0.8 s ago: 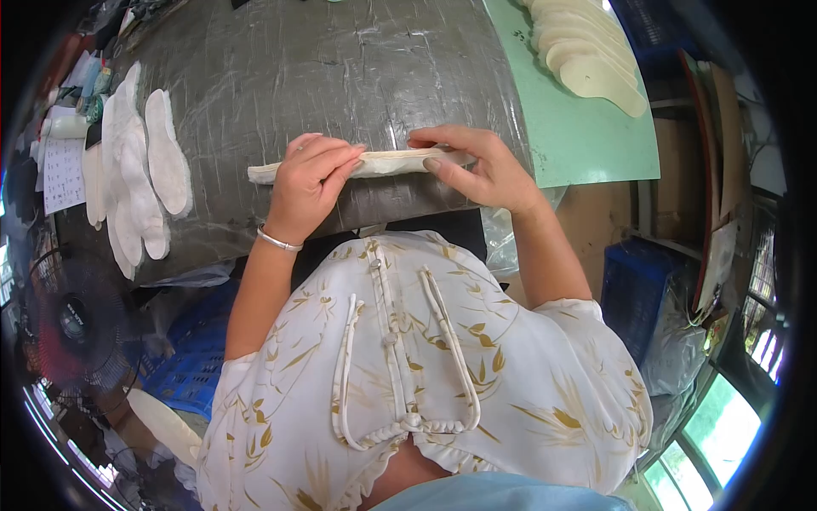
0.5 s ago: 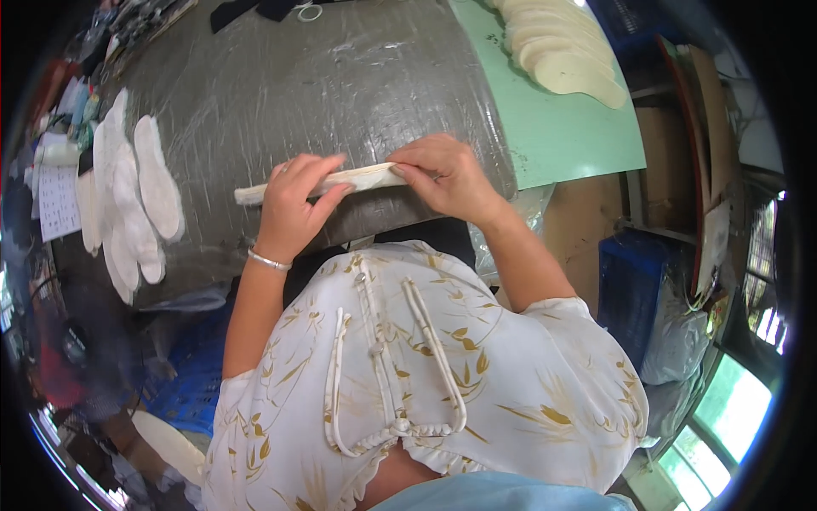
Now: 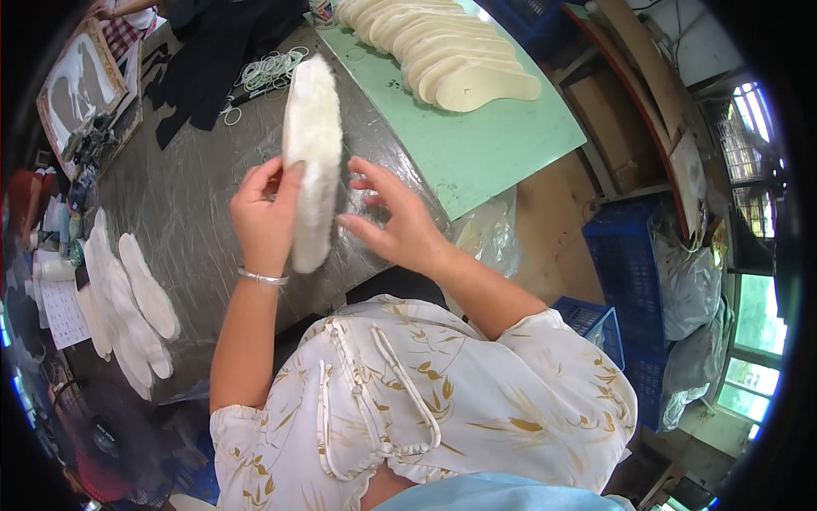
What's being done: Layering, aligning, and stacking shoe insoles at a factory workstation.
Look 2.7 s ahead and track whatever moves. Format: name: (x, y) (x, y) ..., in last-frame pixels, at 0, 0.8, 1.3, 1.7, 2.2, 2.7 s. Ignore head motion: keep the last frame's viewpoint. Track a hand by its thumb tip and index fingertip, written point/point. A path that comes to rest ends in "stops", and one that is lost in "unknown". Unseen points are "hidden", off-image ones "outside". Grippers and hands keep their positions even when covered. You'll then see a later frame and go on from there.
layered cream and white fleece insole stack: (313, 160) (472, 96) (477, 98) stops
white fleece insole: (148, 286) (148, 286) (148, 286) (147, 279) (218, 249) (262, 234)
left hand: (304, 173)/(296, 164) (283, 246)/(285, 235) (234, 261)/(231, 250) (183, 314)/(168, 312) (286, 256)/(260, 233) (276, 263)/(252, 239)
right hand: (349, 220)/(359, 158) (495, 85)/(494, 73) (464, 96)/(457, 78) (341, 180)/(341, 174) (293, 219)/(294, 216) (333, 172)/(340, 180)

